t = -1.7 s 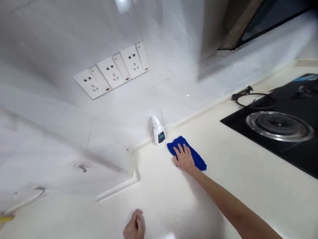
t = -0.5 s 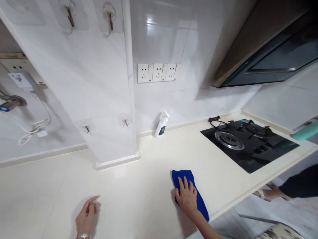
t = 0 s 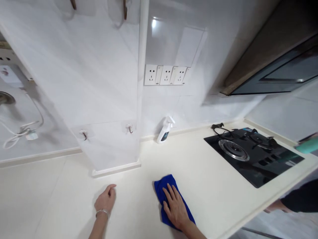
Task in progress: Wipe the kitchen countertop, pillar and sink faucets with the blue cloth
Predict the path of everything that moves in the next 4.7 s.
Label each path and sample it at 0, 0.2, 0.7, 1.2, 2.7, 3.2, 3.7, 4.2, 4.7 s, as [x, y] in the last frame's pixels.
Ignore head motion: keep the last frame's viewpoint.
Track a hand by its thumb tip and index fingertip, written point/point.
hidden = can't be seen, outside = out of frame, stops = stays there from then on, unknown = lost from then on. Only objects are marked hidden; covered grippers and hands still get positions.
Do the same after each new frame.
blue cloth: [172, 202] [163, 186] [147, 154] [149, 158] [219, 188] [190, 163] [153, 157] [150, 163] [151, 206]
right hand: [164, 201]/[163, 188] [156, 186]/[155, 174] [141, 153]/[140, 147] [143, 159]/[142, 152] [212, 182]/[216, 176] [183, 160]/[187, 155] [146, 157]/[148, 149] [142, 164]/[141, 156] [144, 205]/[142, 193]

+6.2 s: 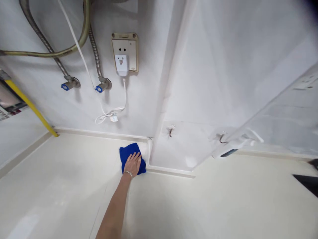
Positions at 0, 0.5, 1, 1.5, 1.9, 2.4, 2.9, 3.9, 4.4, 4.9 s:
blue cloth: [132, 159] [137, 149] [129, 161] [153, 219] outside outside outside [101, 168] [135, 155] [136, 157]
left hand: [140, 160]/[141, 155] [144, 149]/[146, 143] [136, 163]/[137, 155] [165, 227]/[162, 206] outside outside outside [112, 164]/[108, 157] [144, 157]/[144, 149] [143, 160]/[146, 152]

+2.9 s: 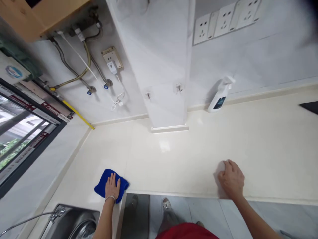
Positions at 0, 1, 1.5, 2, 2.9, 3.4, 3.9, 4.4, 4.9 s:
blue cloth: [111, 185] [124, 140] [144, 127] [144, 128] [146, 163] [137, 140] [144, 128] [144, 127] [145, 125]
left hand: [118, 180]/[115, 174] [130, 136]/[126, 133] [149, 127]/[149, 122] [149, 128]/[150, 123] [152, 166]/[155, 156] [142, 138]/[140, 133] [147, 127]/[151, 125] [149, 125]/[150, 121] [149, 124]/[150, 119]

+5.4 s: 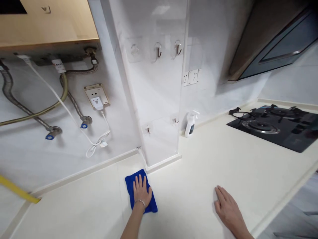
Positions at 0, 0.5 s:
blue cloth: [141, 192] [146, 209]
left hand: [149, 188]/[145, 177] [156, 205]/[151, 190]

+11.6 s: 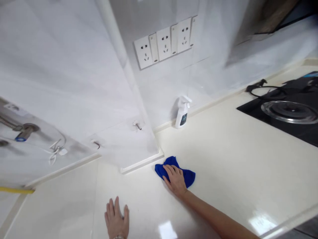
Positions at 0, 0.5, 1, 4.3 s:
blue cloth: [174, 173] [146, 181] [143, 184] [143, 184]
right hand: [165, 175]/[164, 166] [133, 196]/[132, 180] [169, 201]/[162, 190] unknown

